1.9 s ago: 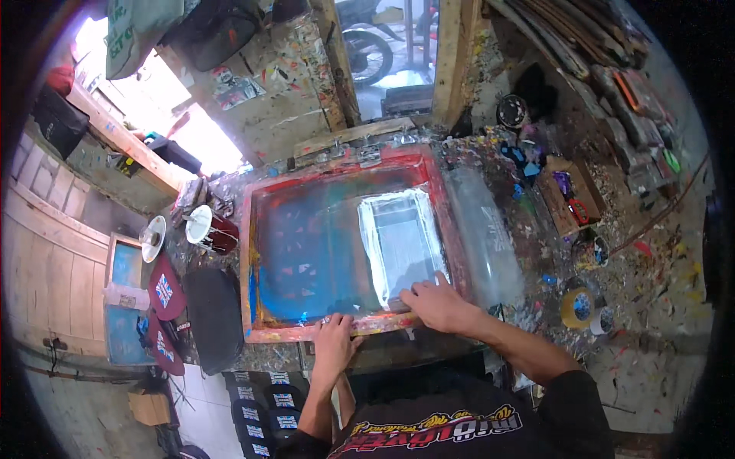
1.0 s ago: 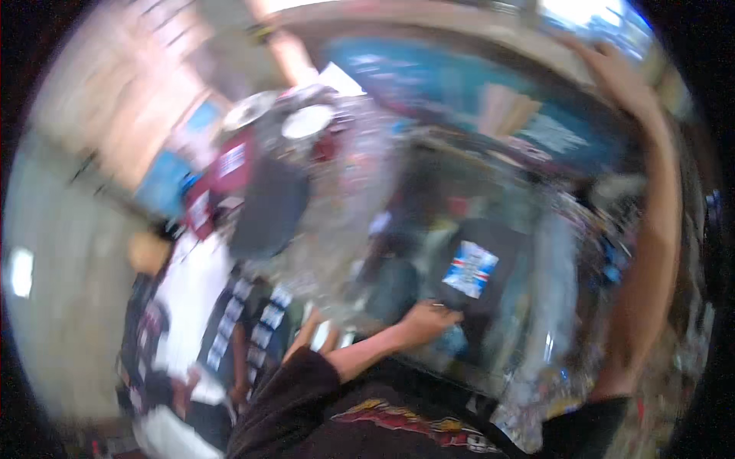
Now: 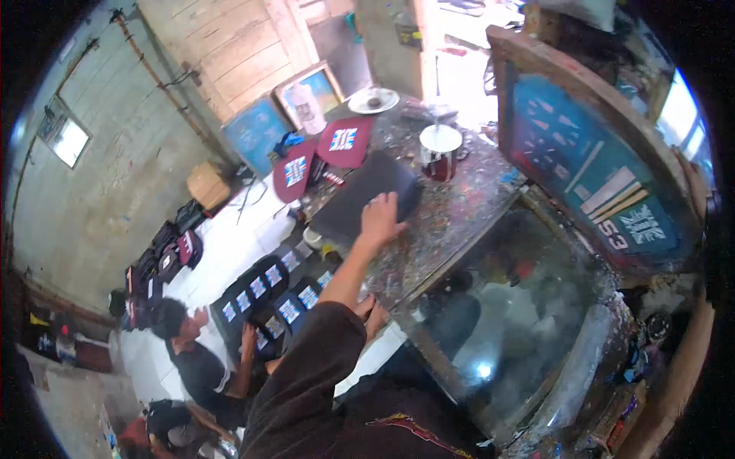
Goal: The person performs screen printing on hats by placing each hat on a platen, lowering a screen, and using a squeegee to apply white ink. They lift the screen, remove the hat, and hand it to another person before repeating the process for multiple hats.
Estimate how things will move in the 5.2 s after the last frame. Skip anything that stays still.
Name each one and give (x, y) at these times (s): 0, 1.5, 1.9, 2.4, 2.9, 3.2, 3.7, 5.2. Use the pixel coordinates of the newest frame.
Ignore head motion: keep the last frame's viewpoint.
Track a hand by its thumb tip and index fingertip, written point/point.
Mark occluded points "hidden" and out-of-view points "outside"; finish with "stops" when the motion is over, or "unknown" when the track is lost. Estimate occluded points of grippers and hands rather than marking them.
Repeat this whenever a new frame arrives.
wooden screen printing frame: (591, 161) (602, 168) (605, 169) (602, 171) (601, 172) (602, 171) (604, 171) (506, 278)
black hat panel with flag logo: hidden (512, 319) (525, 326) (520, 325) (522, 327) (523, 328) (526, 327) hidden
left hand: (404, 221)/(394, 200) (461, 352)/(483, 313) (480, 351)/(497, 316) (476, 345)/(496, 316) (479, 348)/(498, 319) (477, 346)/(496, 320) (478, 345)/(499, 319) (446, 351)/(456, 328)
right hand: (679, 158)/(684, 162) (667, 139)/(675, 148) (664, 140)/(671, 154) (661, 134)/(666, 144) (663, 130)/(665, 134) (661, 129)/(658, 130) (664, 138)/(669, 150) (550, 319)/(550, 309)

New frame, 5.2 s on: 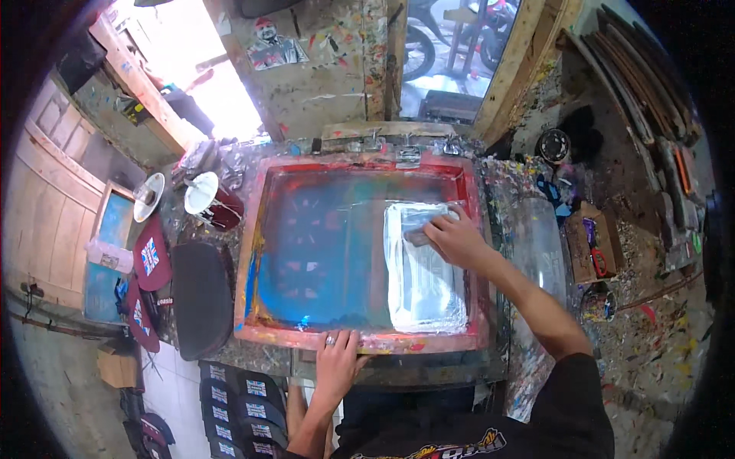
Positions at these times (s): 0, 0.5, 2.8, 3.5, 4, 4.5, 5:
wooden screen printing frame: (358, 252) (361, 252) hidden hidden hidden (375, 110) (373, 224)
small squeegee: (427, 232) (425, 205) hidden hidden hidden hidden (481, 156)
transparent alignment film with logo: (537, 247) (537, 247) (495, 255) (439, 273) stops
black hat panel with flag logo: hidden hidden (407, 272) (414, 275) (418, 272) (420, 274) (442, 302)
left hand: (368, 357)/(356, 335) (362, 363)/(353, 339) (513, 360)/(520, 336) (390, 324)/(386, 290) (393, 320)/(388, 287) (391, 320)/(389, 289) (319, 247)/(297, 199)
right hand: (433, 246)/(425, 239) (424, 217)/(417, 209) unknown

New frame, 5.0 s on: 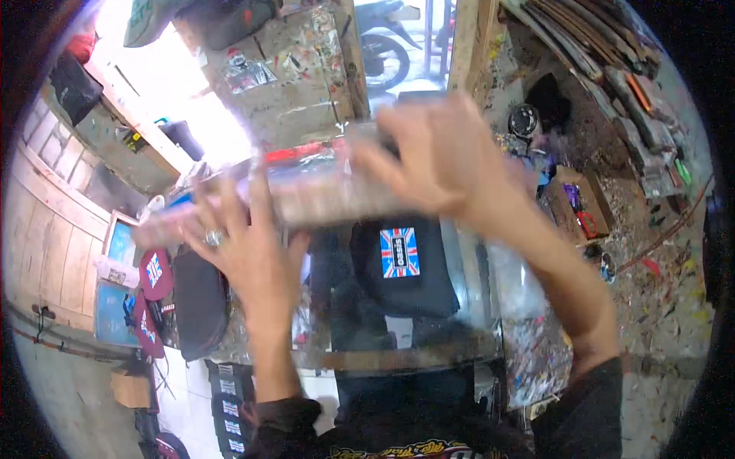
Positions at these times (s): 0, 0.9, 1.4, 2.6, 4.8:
wooden screen printing frame: (327, 189) (346, 242) (347, 238) (309, 109) hidden
small squeegee: (413, 115) (393, 198) (409, 300) hidden hidden
black hat panel with flag logo: (402, 257) hidden hidden (330, 325) hidden
black hat panel with flag logo: hidden hidden hidden (380, 248) (404, 258)
left hand: (289, 220)/(262, 174) (360, 344)/(345, 326) (357, 339)/(340, 323) (292, 373)/(288, 353) (386, 306)/(374, 275)
right hand: (356, 153)/(390, 134) (404, 202)/(397, 196) (418, 306)/(408, 294) outside/(379, 10) unknown

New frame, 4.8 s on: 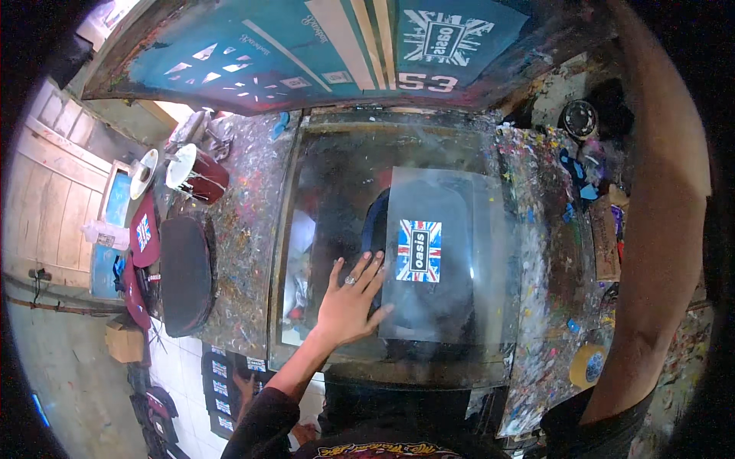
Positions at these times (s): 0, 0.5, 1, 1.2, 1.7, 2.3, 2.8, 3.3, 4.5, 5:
wooden screen printing frame: hidden (353, 65) (349, 224) (349, 225) (349, 229) (348, 77) (320, 52) (312, 60) (343, 39) (346, 36)
small squeegee: hidden hidden (430, 303) (423, 198) (414, 309) outside hidden hidden hidden hidden
black hat panel with flag logo: (419, 252) (444, 282) hidden hidden hidden (421, 250) (419, 278) (355, 312) hidden hidden
left hand: (390, 306)/(381, 268) (421, 264)/(416, 212) (350, 339)/(335, 318) (351, 340)/(337, 317) (347, 339)/(333, 315) (381, 299)/(382, 281) (385, 315)/(385, 311) (298, 363)/(297, 347) (393, 311)/(391, 272) (390, 309)/(391, 269)

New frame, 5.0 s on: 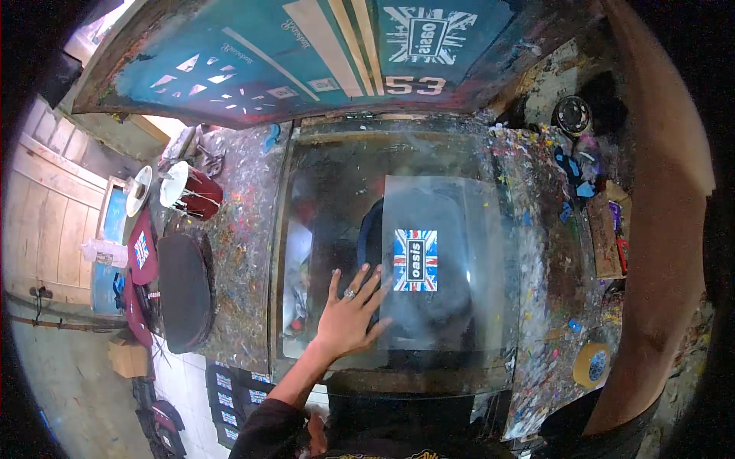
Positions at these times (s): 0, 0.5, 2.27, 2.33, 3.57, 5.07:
wooden screen printing frame: (321, 51) (324, 48) (343, 240) (346, 236) hidden hidden
black hat panel with flag logo: (416, 262) (418, 263) hidden hidden (251, 418) hidden
left hand: (387, 319)/(387, 280) (387, 320)/(389, 288) (345, 357)/(331, 333) (346, 354)/(331, 332) (369, 377)/(363, 352) unknown

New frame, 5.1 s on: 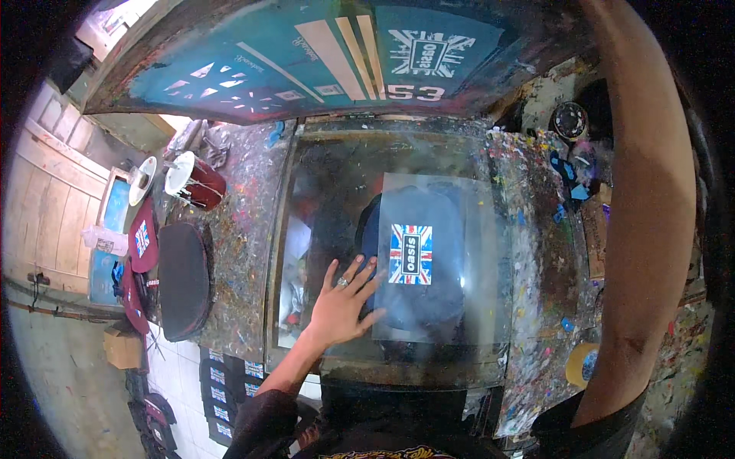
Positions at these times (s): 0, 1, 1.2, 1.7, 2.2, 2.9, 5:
wooden screen printing frame: hidden (339, 230) (344, 229) (343, 231) (331, 220) (326, 60) hidden
small squeegee: hidden (415, 309) (423, 235) (404, 295) (408, 260) hidden hidden
navy hat panel with flag logo: hidden hidden hidden hidden (416, 347) (413, 259) hidden

